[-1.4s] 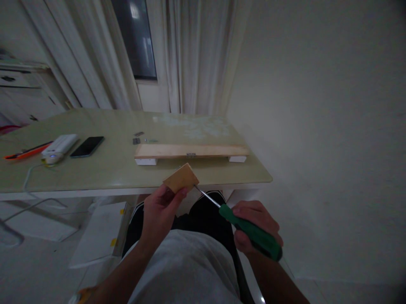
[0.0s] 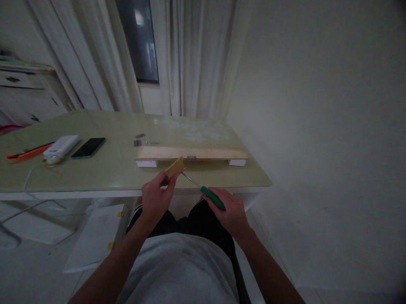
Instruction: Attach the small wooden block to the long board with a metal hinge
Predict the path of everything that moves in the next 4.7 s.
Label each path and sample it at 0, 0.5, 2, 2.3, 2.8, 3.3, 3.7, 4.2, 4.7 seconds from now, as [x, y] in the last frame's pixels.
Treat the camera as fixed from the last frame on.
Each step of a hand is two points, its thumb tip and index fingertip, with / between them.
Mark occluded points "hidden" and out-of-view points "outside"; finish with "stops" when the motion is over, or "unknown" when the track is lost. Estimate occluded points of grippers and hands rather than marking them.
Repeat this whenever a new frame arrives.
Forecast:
green-handled screwdriver: [207, 193] [220, 180] [201, 167] [204, 167] stops
small wooden block: [175, 168] [191, 179] [196, 181] stops
left hand: [177, 175]/[171, 184] [194, 184]/[183, 166] [196, 189]/[197, 180] stops
right hand: [207, 200]/[207, 190] [217, 168]/[222, 170] [193, 158]/[203, 157] [197, 164]/[204, 157] [197, 158]/[198, 155] [198, 157]/[202, 153] [197, 152]/[205, 153] [199, 155]/[200, 154] [196, 151]/[206, 154]

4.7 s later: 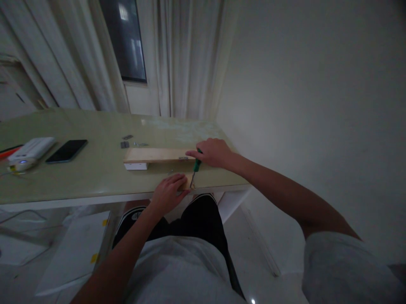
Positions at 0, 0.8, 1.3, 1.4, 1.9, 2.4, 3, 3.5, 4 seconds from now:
right hand: [188, 152]/[198, 154] [187, 159]/[188, 158] [189, 157]/[192, 156] [190, 154]/[197, 156] [189, 161]/[189, 160] [187, 156]/[192, 155] [188, 160]/[188, 159] [189, 162]/[187, 159] [188, 156]/[197, 156]

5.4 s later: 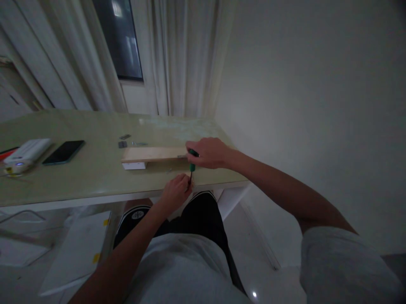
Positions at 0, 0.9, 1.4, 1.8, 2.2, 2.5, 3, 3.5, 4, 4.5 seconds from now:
right hand: [186, 156]/[190, 153] [185, 155]/[187, 156] [185, 155]/[189, 155] [185, 151]/[192, 153] [184, 152]/[191, 151] [185, 151]/[192, 153] [187, 156]/[185, 153] [189, 148]/[192, 148] [189, 159]/[183, 154] [187, 150]/[194, 149]

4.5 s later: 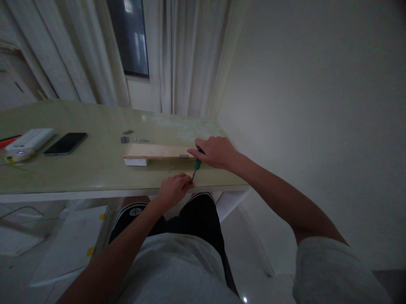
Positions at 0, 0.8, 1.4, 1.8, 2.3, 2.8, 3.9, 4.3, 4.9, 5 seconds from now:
right hand: [191, 150]/[197, 150] [190, 150]/[196, 153] [190, 148]/[197, 151] [188, 149]/[197, 154] [191, 149]/[192, 153] [186, 158]/[181, 154] [187, 156]/[186, 156] [187, 156]/[186, 156] [185, 154]/[191, 155] [184, 151]/[196, 155]

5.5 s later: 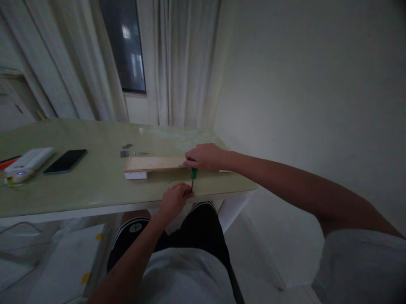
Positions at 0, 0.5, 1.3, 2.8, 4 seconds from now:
right hand: [183, 164]/[190, 164] [184, 168]/[184, 166] [186, 165]/[189, 165] [187, 159]/[197, 161] [186, 156]/[195, 159]

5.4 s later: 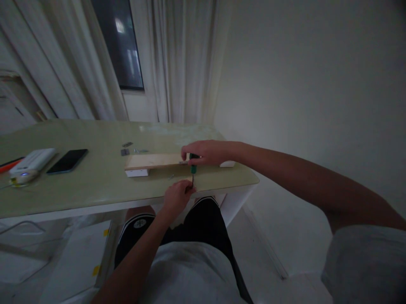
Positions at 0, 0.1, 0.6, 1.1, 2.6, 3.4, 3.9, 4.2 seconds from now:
green-handled screwdriver: [193, 169] [194, 168] [197, 166] [196, 167] [195, 168] [218, 155] [195, 179] [200, 182]
small wooden block: hidden hidden hidden hidden hidden [191, 185] [188, 192] [194, 202]
left hand: [193, 190]/[192, 192] [193, 189]/[192, 191] [193, 189]/[193, 191] [194, 190]/[193, 190] [193, 189]/[192, 191] [190, 195]/[194, 188] [184, 194]/[189, 192] [188, 200]/[191, 200]
right hand: [189, 163]/[185, 161] [188, 162]/[188, 160] [187, 156]/[195, 157] [187, 154]/[193, 156] [191, 161]/[191, 161] [220, 142]/[215, 147] [186, 187]/[187, 188] [191, 196]/[194, 196]

